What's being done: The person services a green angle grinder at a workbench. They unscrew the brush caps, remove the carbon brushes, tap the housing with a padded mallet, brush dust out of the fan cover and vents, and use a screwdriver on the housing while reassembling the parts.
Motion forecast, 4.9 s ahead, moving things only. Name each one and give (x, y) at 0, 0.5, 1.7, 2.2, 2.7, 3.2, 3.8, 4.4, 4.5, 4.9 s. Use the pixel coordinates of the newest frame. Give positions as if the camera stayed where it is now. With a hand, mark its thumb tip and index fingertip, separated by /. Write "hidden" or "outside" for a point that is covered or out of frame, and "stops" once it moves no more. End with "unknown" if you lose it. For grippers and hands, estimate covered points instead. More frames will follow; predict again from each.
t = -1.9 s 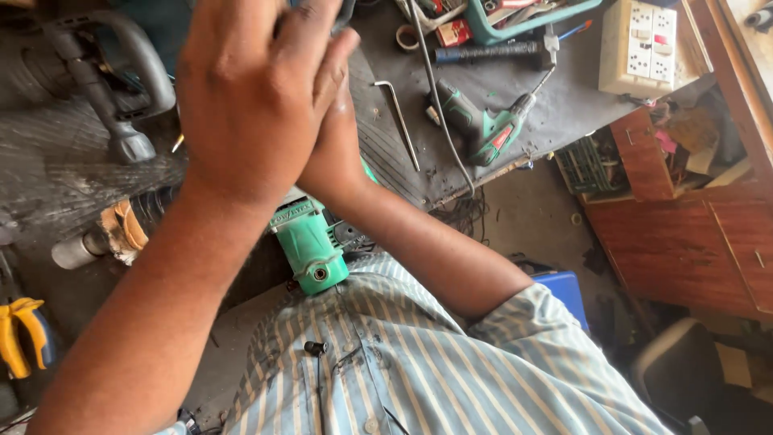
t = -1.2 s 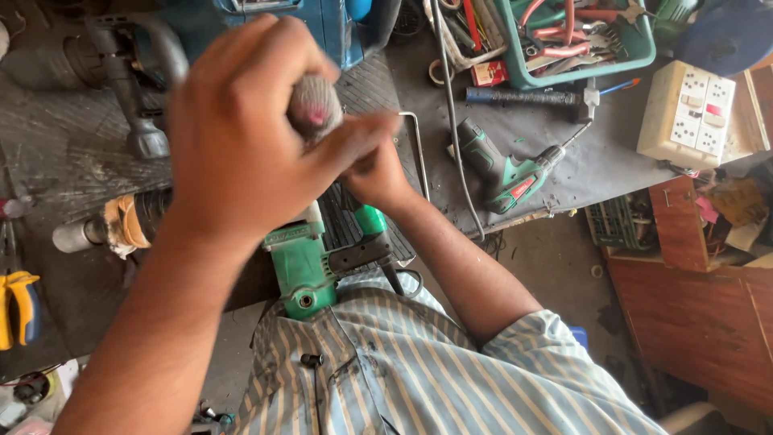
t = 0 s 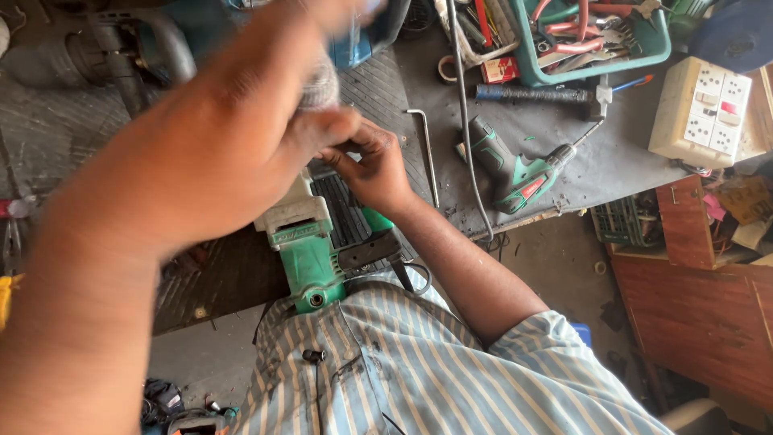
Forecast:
long screwdriver with pink and white padded handle: (321, 92) (318, 113) (310, 82) (243, 104) (92, 194) (100, 205) (95, 203) (353, 59) (381, 56) (385, 73)
left hand: (340, 111)/(318, 35) (378, 138)/(331, 66) (339, 139)/(343, 120) (322, 146)/(315, 120) (185, 184)/(186, 185) (188, 198)/(193, 199) (178, 196)/(188, 198) (374, 146)/(374, 136) (381, 145)/(372, 137) (378, 151)/(372, 147)
right hand: (319, 154)/(322, 144) (330, 157)/(318, 149) (328, 159)/(327, 146) (328, 175)/(330, 155) (340, 169)/(336, 159) (344, 171)/(345, 159) (258, 121)/(255, 106) (306, 96)/outside (333, 84)/outside (384, 56)/(379, 27)

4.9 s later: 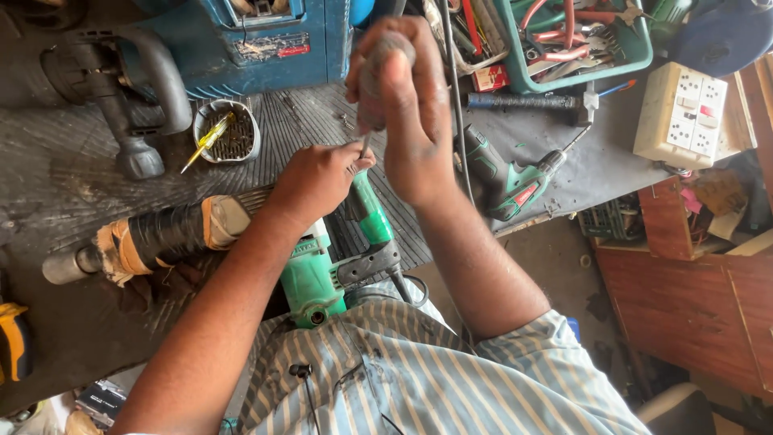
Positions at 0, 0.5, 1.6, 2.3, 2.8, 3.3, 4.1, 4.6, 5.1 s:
long screwdriver with pink and white padded handle: (379, 87) (388, 109) (388, 96) hidden hidden (376, 135) hidden hidden (338, 41)
left hand: (371, 161)/(365, 157) (378, 168)/(360, 151) (370, 165)/(357, 165) (347, 161)/(340, 161) (345, 152)/(339, 142) (356, 168)/(357, 155) (341, 151)/(328, 139) (349, 132)/(336, 118) (350, 128)/(338, 108)
right hand: (384, 78)/(376, 47) (435, 52)/(410, 86) (416, 47)/(397, 58) (352, 46)/(326, 47) (303, 73)/(289, 78) (332, 79)/(340, 129) (313, 45)/(309, 50) (305, 46)/(306, 60) (323, 35)/(329, 25)

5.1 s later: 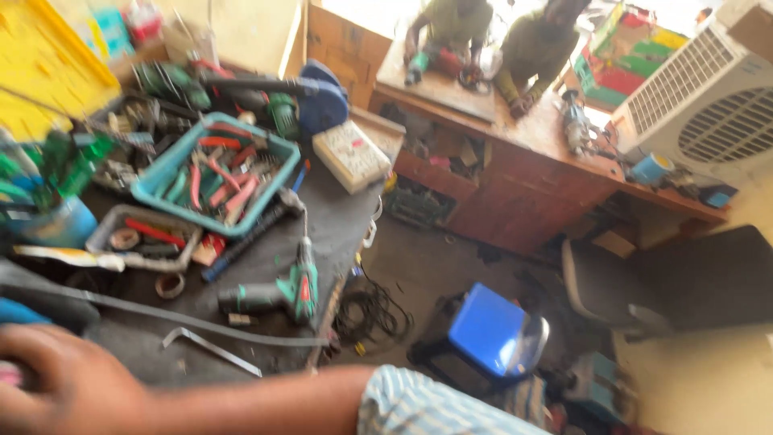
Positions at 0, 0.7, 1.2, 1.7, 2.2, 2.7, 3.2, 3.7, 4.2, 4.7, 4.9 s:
long screwdriver with pink and white padded handle: (10, 375) outside (43, 432) (88, 375) (109, 361) (89, 378) (107, 354) (87, 397) (64, 381) outside outside
left hand: (147, 380)/(122, 376) (142, 400)/(113, 390) outside/(37, 385) (87, 389)/(55, 348) (107, 376)/(65, 344) (136, 406)/(50, 349) (128, 387)/(132, 370) (151, 378)/(137, 368) (133, 384)/(131, 369) (95, 403)/(98, 389) outside
right hand: outside outside outside (52, 425)/(23, 401) (94, 412)/(59, 381) (128, 409)/(128, 390) (133, 402)/(117, 394) (150, 414)/(127, 408) (145, 410)/(130, 406) (164, 417)/(153, 403) (163, 416)/(151, 408)

